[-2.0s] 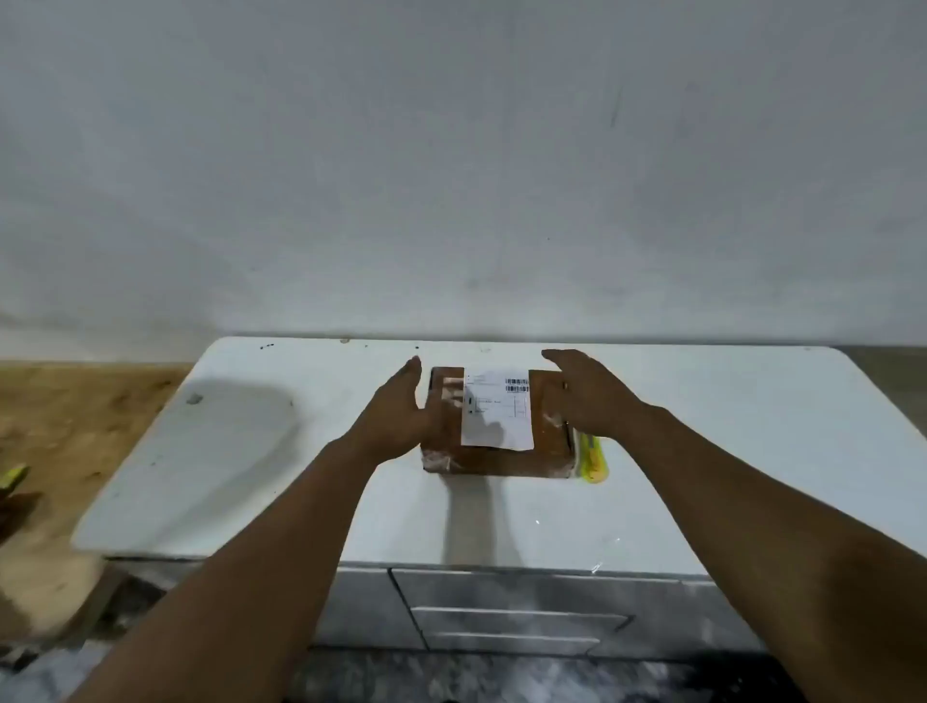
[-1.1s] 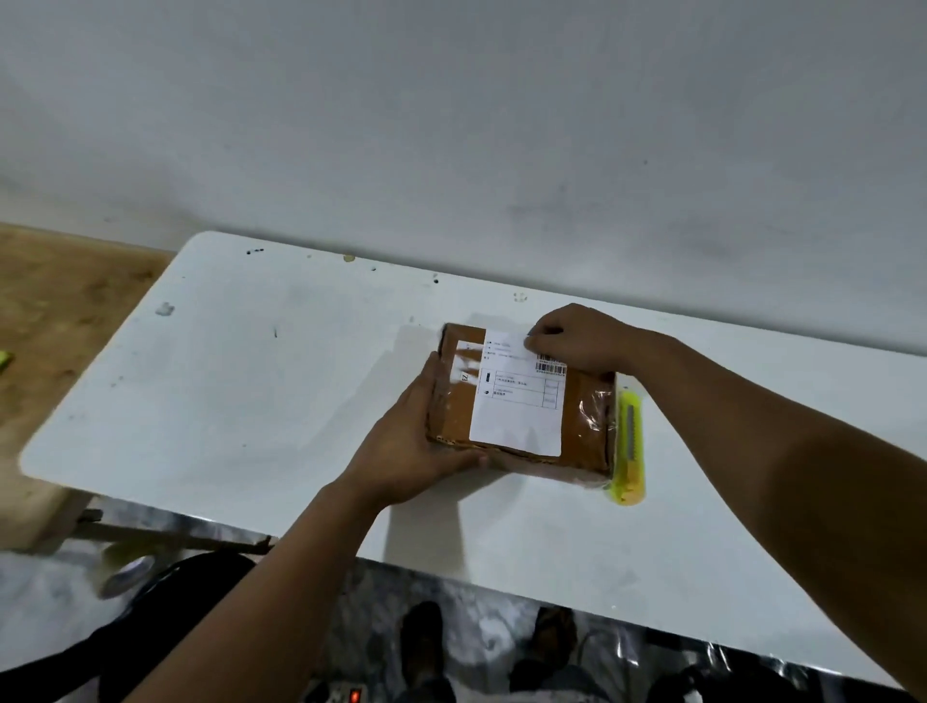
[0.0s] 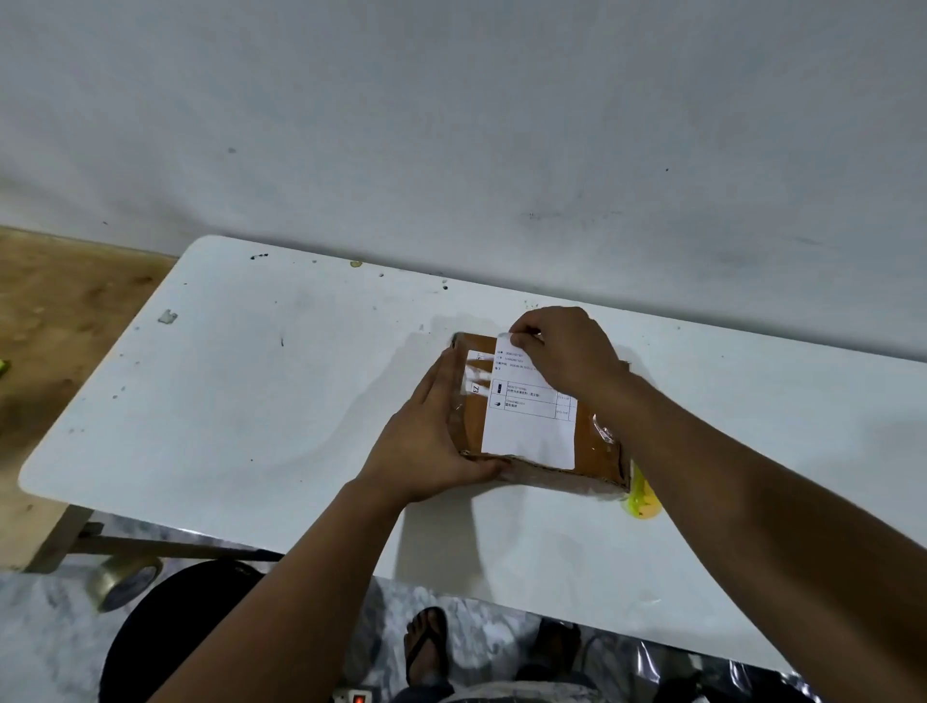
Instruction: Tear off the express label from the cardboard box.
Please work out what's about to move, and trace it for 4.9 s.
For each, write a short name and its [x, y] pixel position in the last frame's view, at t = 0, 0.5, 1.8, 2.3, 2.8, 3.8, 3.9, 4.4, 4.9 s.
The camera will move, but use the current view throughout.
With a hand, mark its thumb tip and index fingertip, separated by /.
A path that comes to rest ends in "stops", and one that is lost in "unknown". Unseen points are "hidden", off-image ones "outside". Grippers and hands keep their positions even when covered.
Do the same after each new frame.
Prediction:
brown taped cardboard box: [539, 413] [540, 415] [540, 413] [541, 402] [547, 404] [550, 409] [550, 409] [547, 403] [551, 398]
white paper express label: [532, 401] [533, 408] [536, 408] [532, 407] [539, 414] [553, 423] [553, 424] [552, 421] [562, 417]
left hand: [512, 462]/[460, 330] [509, 466]/[464, 333] [523, 472]/[468, 332] [529, 457]/[461, 324] [530, 459]/[473, 326] [528, 460]/[484, 328] [528, 461]/[484, 329] [533, 459]/[482, 328] [541, 451]/[488, 324]
right hand: [516, 331]/[511, 336] [529, 335]/[518, 343] [563, 354]/[563, 359] [545, 359]/[531, 357] [583, 391]/[554, 379] [598, 377]/[600, 401] [600, 384]/[599, 405] [599, 389]/[590, 383] [613, 395]/[605, 390]

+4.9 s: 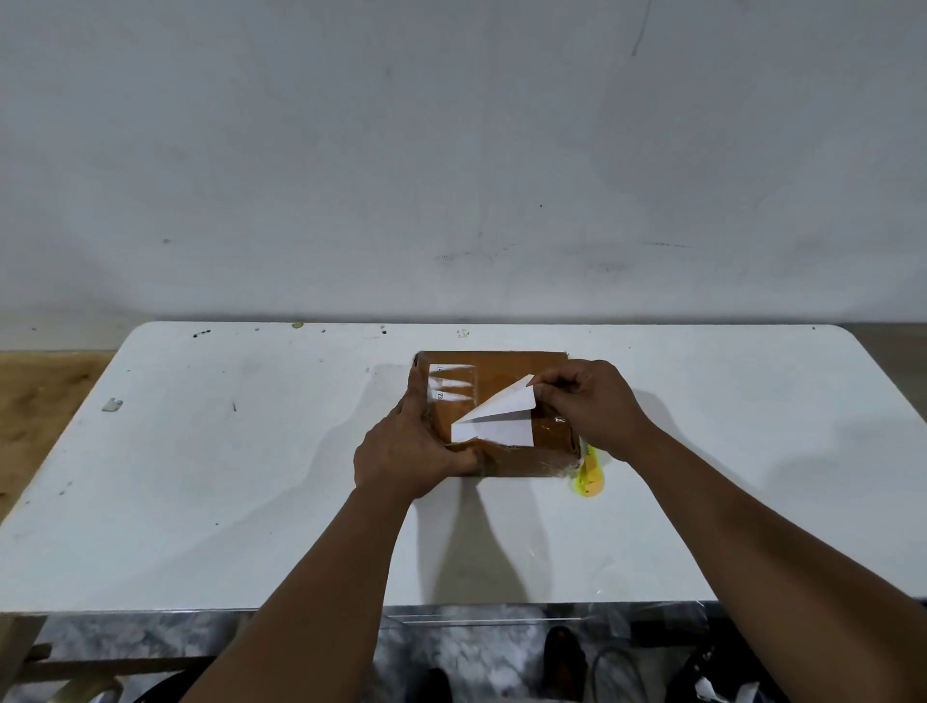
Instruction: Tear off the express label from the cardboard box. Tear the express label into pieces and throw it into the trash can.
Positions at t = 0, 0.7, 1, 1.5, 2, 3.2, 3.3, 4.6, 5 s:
brown taped cardboard box: [497, 413] [494, 398] [485, 394] [477, 395] [477, 395] [477, 395] [477, 395] hidden hidden
white paper express label: [498, 416] [520, 411] [613, 372] [574, 375] [670, 459] outside outside outside outside
left hand: [487, 450]/[421, 349] [491, 443]/[420, 342] [494, 438]/[413, 336] [499, 374]/[463, 329] [663, 402]/[656, 417] outside outside outside outside
right hand: [537, 390]/[530, 387] [566, 402]/[562, 406] [665, 324]/[664, 328] [627, 326]/[624, 333] [729, 445]/[759, 403] outside outside outside outside

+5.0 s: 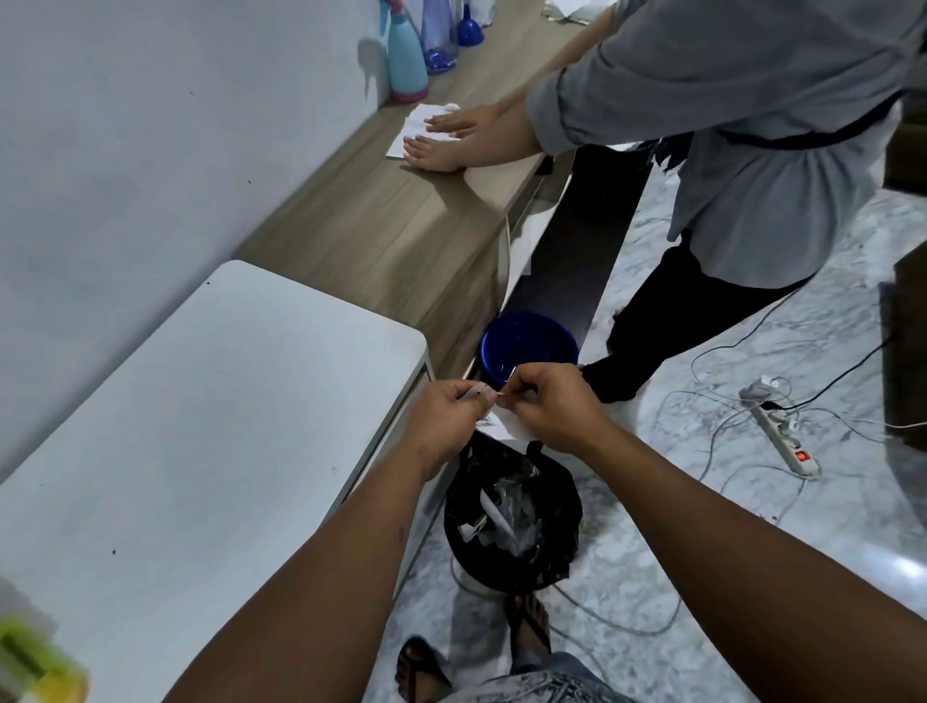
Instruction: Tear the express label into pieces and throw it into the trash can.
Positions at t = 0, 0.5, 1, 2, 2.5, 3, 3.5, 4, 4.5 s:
white paper express label: [498, 419] [471, 411] [503, 410] [507, 420] [524, 391] [512, 411] [517, 467] [520, 498] [512, 500]
left hand: [491, 388]/[502, 396] [458, 384]/[461, 386] [499, 379]/[503, 381] [510, 387]/[511, 386] [488, 387]/[494, 389] [502, 404]/[502, 389] [495, 468]/[494, 444] [502, 487]/[504, 481] [497, 488]/[496, 479]
right hand: [499, 398]/[501, 401] [547, 368]/[551, 368] [518, 391]/[535, 391] [522, 397]/[520, 396] [543, 367]/[542, 369] [519, 405]/[531, 384] [528, 467]/[542, 450] [545, 481]/[542, 479] [530, 496]/[524, 480]

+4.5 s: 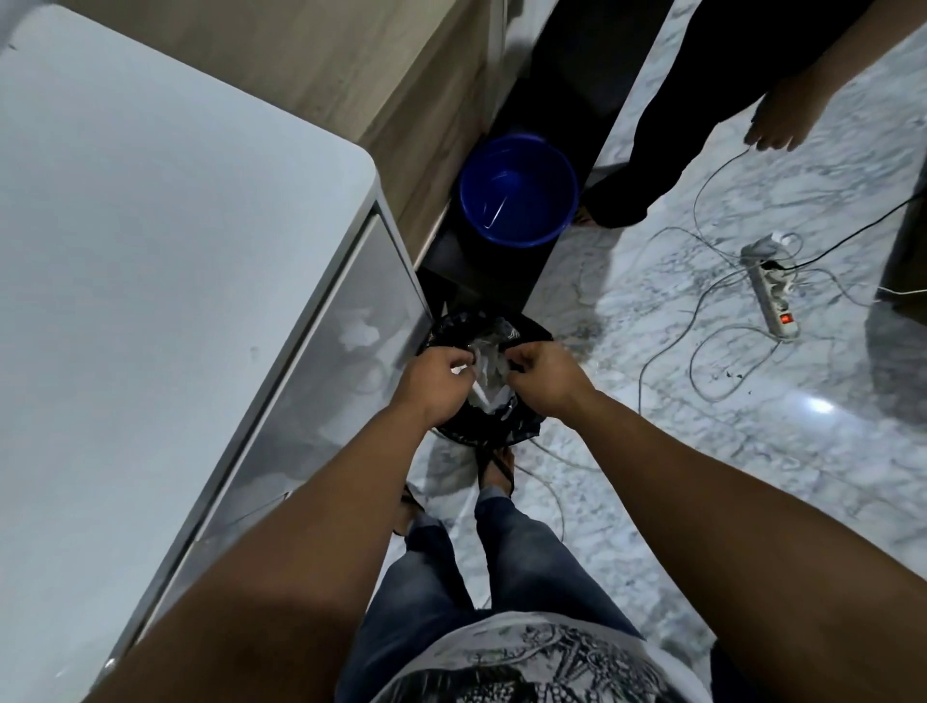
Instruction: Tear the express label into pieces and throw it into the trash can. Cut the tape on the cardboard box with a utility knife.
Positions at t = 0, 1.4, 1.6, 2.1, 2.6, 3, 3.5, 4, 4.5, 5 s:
left hand: [471, 365]/[471, 354] outside outside outside outside outside outside outside outside outside
right hand: [510, 374]/[504, 355] outside outside outside outside outside outside outside outside outside

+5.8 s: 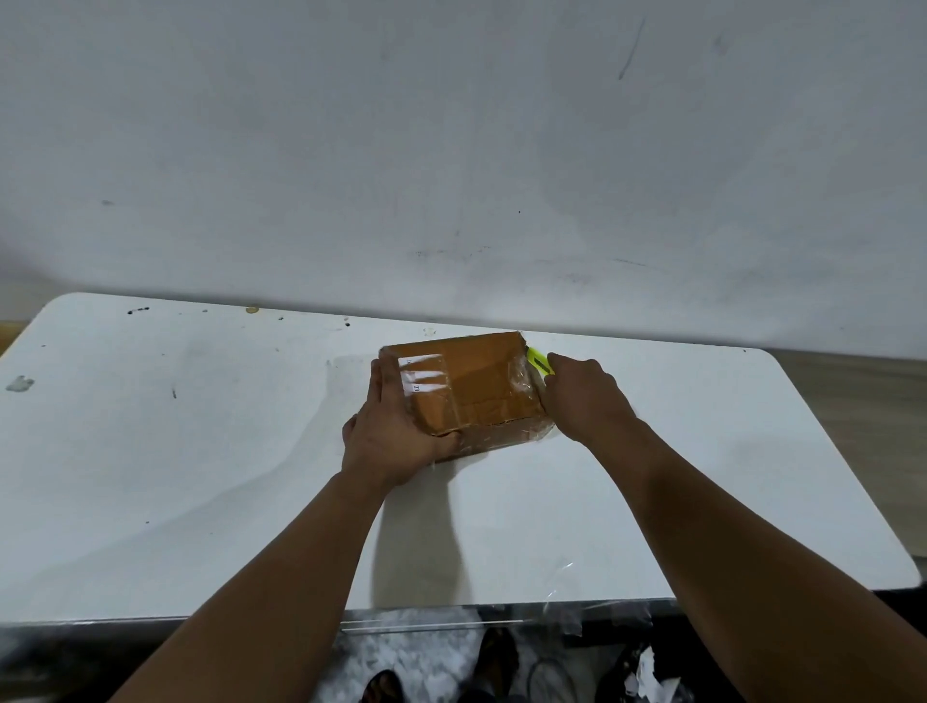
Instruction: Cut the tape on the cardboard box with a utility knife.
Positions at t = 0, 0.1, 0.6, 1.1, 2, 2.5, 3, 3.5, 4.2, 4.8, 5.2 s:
brown taped cardboard box: [465, 394] [466, 393] [463, 392] [465, 386] [480, 381] [479, 374] [479, 375] [479, 379] [474, 387] [484, 376] [475, 368]
yellow utility knife: [543, 365] [545, 368] [557, 403] [520, 370] [473, 378] [440, 390] [440, 396] [465, 415] [513, 379] [585, 362] [573, 413]
left hand: [473, 432]/[387, 344] [474, 428]/[388, 343] [471, 432]/[388, 344] [482, 445]/[390, 348] [475, 464]/[390, 367] [475, 462]/[395, 375] [476, 465]/[396, 377] [474, 461]/[396, 374] [463, 464]/[389, 365] [466, 428]/[400, 345] [448, 398]/[408, 339]
right hand: [559, 379]/[557, 386] [559, 381]/[559, 390] [595, 417]/[586, 424] [531, 384]/[530, 364] [482, 383]/[480, 374] [448, 392]/[445, 383] [447, 405]/[445, 392] [478, 415]/[468, 410] [524, 384]/[514, 381] [580, 382]/[569, 375] [575, 433]/[570, 415]

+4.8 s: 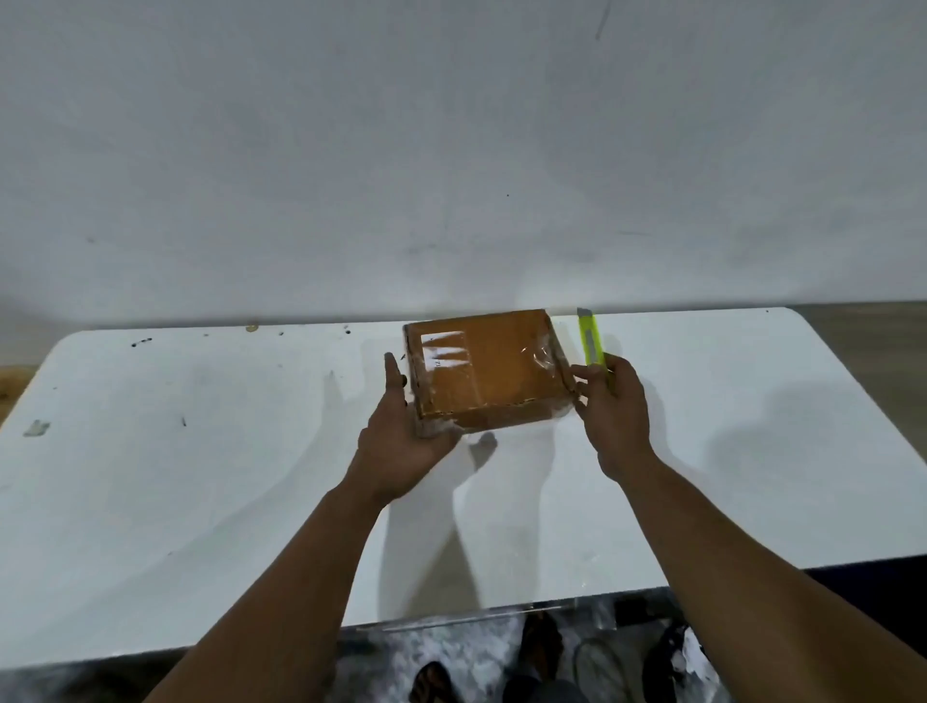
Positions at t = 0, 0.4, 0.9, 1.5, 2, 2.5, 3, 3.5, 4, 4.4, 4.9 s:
brown taped cardboard box: [488, 371] [478, 364] [480, 360] [480, 360] [480, 362] [481, 363] [527, 374] [530, 371] [524, 370] [520, 367] [515, 364]
yellow utility knife: [592, 345] [585, 400] [589, 436] [579, 431] [575, 439] [599, 439] [575, 409] [506, 475] [509, 474] [510, 467] [508, 480]
left hand: [474, 427]/[399, 348] [453, 398]/[407, 342] [453, 383]/[409, 339] [459, 382]/[413, 337] [459, 381]/[411, 338] [464, 381]/[419, 336] [485, 413]/[451, 365] [462, 366]/[444, 333] [463, 368]/[440, 339] [464, 373]/[439, 349] [464, 376]/[434, 357]
right hand: [590, 366]/[577, 360] [589, 420]/[583, 401] [593, 458]/[590, 436] [587, 452]/[585, 424] [589, 463]/[585, 447] [605, 460]/[602, 444] [581, 432]/[577, 410] [505, 502]/[505, 475] [510, 505]/[512, 476] [510, 496]/[513, 467] [512, 510]/[514, 487]

